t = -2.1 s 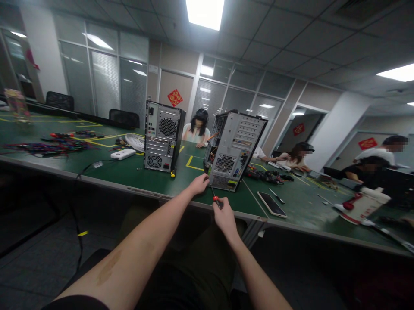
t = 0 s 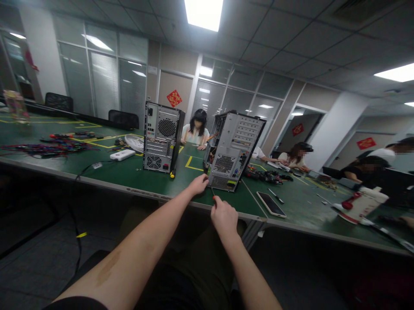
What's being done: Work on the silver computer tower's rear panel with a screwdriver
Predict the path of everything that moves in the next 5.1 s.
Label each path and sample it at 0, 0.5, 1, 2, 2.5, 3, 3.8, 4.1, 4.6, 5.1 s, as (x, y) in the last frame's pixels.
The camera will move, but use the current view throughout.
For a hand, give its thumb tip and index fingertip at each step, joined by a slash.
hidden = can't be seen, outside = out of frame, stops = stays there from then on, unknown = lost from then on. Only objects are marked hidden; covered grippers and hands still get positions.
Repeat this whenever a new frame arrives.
right hand: (216, 206)/(214, 199) (218, 197)/(217, 201) (215, 206)/(219, 203) (218, 202)/(219, 201) (216, 196)/(219, 202) (219, 197)/(218, 200) (218, 205)/(218, 201) (216, 204)/(217, 200) (217, 202)/(217, 203) (217, 200)/(216, 204)

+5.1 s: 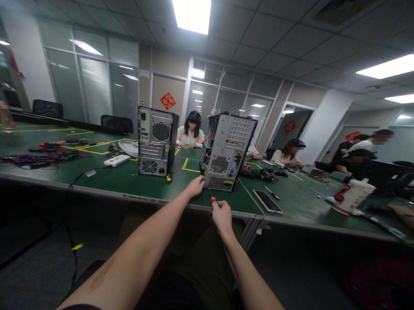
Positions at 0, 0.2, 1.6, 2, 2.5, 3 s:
red and black screwdriver: (213, 200) (214, 200) (207, 194) (216, 197) stops
left hand: (204, 181)/(207, 181) (204, 181)/(207, 181) (191, 173)/(191, 174) (201, 177)/(203, 177) (204, 178)/(205, 179) (204, 178)/(205, 179)
right hand: (215, 201)/(214, 204) (214, 201)/(214, 205) (207, 197)/(207, 197) (216, 198)/(217, 200) stops

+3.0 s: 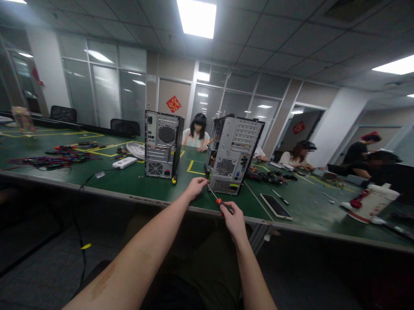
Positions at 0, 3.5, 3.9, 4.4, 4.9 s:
red and black screwdriver: (221, 202) hidden (248, 210) (239, 209) (238, 209)
silver computer tower: (234, 156) (225, 154) stops

